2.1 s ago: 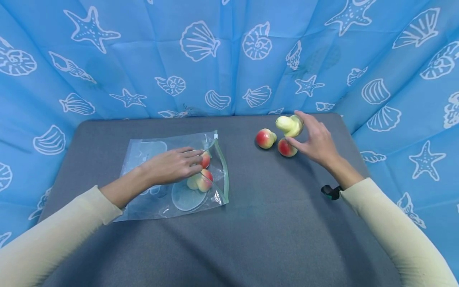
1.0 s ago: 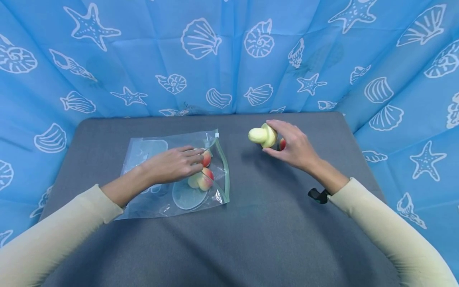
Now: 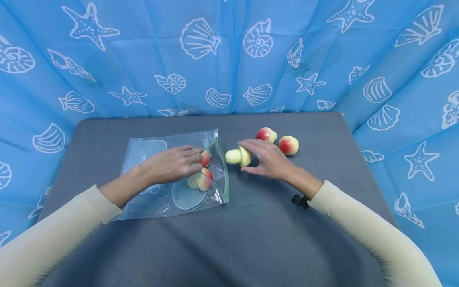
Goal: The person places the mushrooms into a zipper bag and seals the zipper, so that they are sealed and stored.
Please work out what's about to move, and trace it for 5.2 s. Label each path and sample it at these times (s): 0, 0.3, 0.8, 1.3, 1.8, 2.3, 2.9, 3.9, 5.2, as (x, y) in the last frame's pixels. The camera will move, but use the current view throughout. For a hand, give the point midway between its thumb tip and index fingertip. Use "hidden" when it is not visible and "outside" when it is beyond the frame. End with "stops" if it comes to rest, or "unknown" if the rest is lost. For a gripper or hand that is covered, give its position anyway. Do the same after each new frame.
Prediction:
red and yellow toy mushroom: (240, 157) (235, 163) (227, 168) (225, 170) (224, 173) (219, 173) (213, 171) (208, 171) (203, 170)
right hand: (245, 158) (239, 163) (231, 168) (228, 169) (229, 173) (226, 174) (222, 171) (217, 169) (214, 167)

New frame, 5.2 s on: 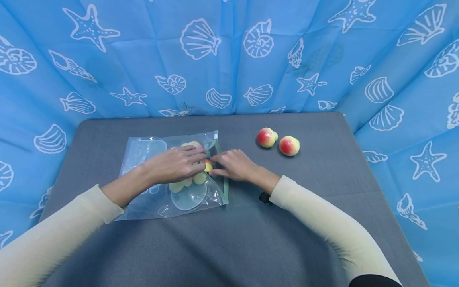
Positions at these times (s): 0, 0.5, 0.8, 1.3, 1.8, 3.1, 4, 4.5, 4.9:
right hand: (214, 168) (222, 166) (235, 159) (260, 137) (283, 126) (297, 137) (296, 139) (297, 142) (297, 145)

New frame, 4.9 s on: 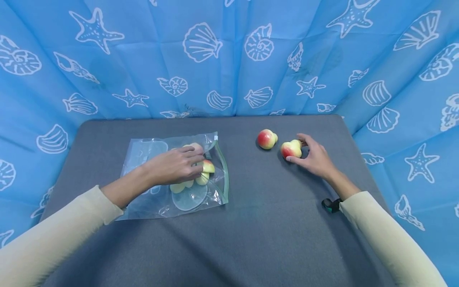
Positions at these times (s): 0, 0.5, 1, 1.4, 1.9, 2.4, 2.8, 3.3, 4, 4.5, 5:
red and yellow toy mushroom: (291, 150) (288, 148) (275, 149) (259, 151) (247, 158) (234, 166) (227, 175) (223, 178) (216, 178) (211, 177) (207, 177)
right hand: (297, 146) (293, 145) (278, 148) (263, 150) (249, 157) (236, 165) (228, 174) (226, 177) (226, 174) (222, 173) (219, 174)

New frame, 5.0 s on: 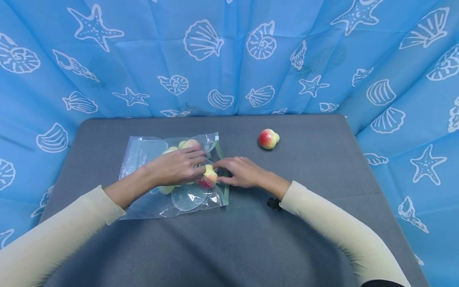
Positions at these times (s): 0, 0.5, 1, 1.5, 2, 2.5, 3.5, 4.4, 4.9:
red and yellow toy mushroom: (208, 177) (205, 177) (199, 179) stops
right hand: (219, 174) (216, 173) (212, 174) (210, 173) (212, 173) (229, 159) (269, 126) (277, 133) (277, 133)

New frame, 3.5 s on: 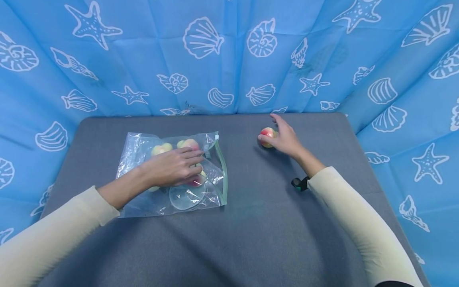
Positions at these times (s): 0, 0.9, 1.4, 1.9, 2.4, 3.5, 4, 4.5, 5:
red and yellow toy mushroom: (268, 137) (269, 137) (270, 138) (267, 137) (262, 138) (243, 149) (233, 159) (223, 174) (216, 170)
right hand: (270, 125) (277, 132) (278, 132) (274, 133) (269, 134) (249, 146) (238, 157) (227, 173) (223, 171)

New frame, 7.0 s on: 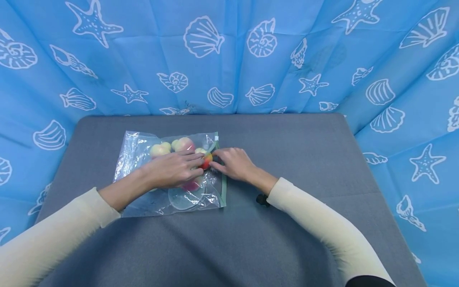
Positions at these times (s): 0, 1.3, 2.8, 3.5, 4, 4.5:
left hand: (199, 178) (203, 178) (210, 155) (215, 133) (213, 120) (220, 118)
right hand: (215, 160) (219, 157) (222, 137) stops

